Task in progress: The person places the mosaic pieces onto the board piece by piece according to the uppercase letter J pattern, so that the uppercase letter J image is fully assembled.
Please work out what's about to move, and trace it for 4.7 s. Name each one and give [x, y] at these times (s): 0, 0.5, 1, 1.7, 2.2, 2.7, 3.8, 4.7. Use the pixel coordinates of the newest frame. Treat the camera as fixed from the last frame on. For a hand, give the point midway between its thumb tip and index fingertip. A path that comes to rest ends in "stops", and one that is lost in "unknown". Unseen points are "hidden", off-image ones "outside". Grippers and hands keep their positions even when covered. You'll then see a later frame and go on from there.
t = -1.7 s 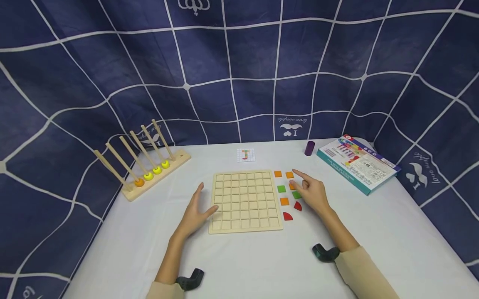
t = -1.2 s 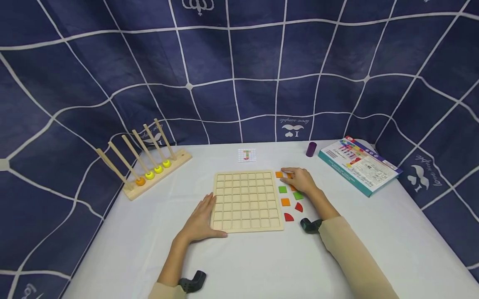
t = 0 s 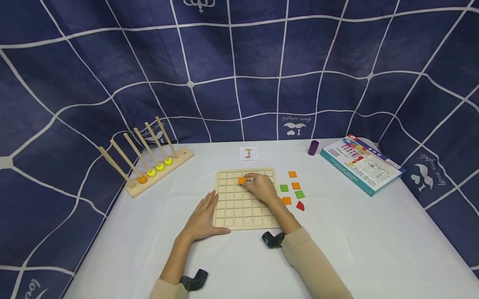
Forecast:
green square tile: [284, 188] [284, 188] [284, 188] [284, 188] [284, 188] [282, 183] [246, 180] [246, 181]
right hand: [241, 182] [236, 181] [236, 181] [267, 182] [283, 188] [281, 185] [244, 181] [261, 179]

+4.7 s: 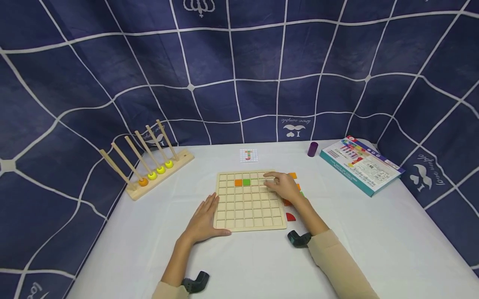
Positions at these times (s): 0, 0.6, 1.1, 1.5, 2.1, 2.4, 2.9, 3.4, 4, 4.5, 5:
orange square tile: [293, 175] [292, 176] [292, 176] [288, 174] [260, 179] [254, 181] stops
orange square tile: [299, 187] [299, 187] [299, 187] [299, 187] [299, 187] [299, 187] [299, 187] [299, 187] [295, 187] [294, 184] [289, 183]
right hand: [262, 180] [289, 175] [292, 178] [288, 176] [258, 180] [252, 182] [253, 182] [263, 179] [295, 184] [295, 186] [290, 184]

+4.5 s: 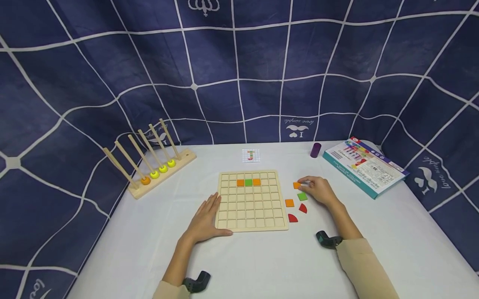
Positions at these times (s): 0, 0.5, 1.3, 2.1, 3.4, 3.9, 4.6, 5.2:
orange square tile: [297, 185] [292, 183] [249, 189] stops
green square tile: [302, 196] [302, 196] [302, 196] [302, 196] [303, 195] [285, 188] [250, 196] [250, 196]
right hand: [298, 187] [292, 185] [249, 190] [254, 190] [303, 198] [285, 190] [248, 197] [248, 197]

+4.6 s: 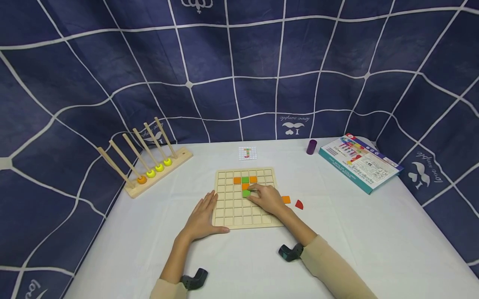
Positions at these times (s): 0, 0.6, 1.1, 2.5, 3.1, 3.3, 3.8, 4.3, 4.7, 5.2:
orange square tile: [286, 199] [286, 199] hidden [258, 197] [246, 201] stops
right hand: [245, 195] [245, 195] [270, 194] [257, 199] [244, 204] [244, 204] [244, 204] [262, 200] [292, 206] [302, 209]

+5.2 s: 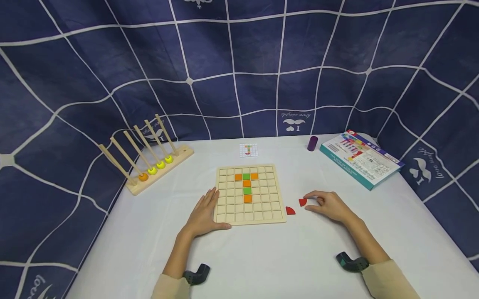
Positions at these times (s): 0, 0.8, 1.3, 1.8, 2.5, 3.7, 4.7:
red quarter-circle tile: [302, 202] [294, 198] [256, 206] [249, 206] stops
red quarter-circle tile: [290, 211] [290, 211] [290, 211] [290, 211] [290, 211] [293, 207] [303, 190]
right hand: [304, 206] [291, 202] [253, 210] [244, 210] [243, 210] [289, 210] [305, 193]

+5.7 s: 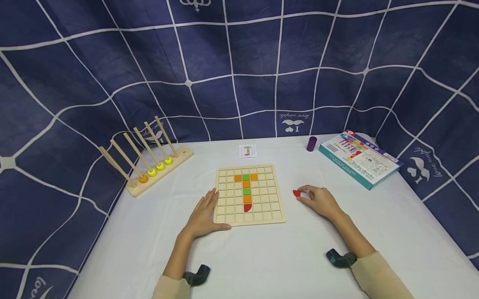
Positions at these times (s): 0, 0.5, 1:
red quarter-circle tile: [296, 194] [276, 194] [240, 207]
right hand: [297, 197] [276, 197] [237, 210]

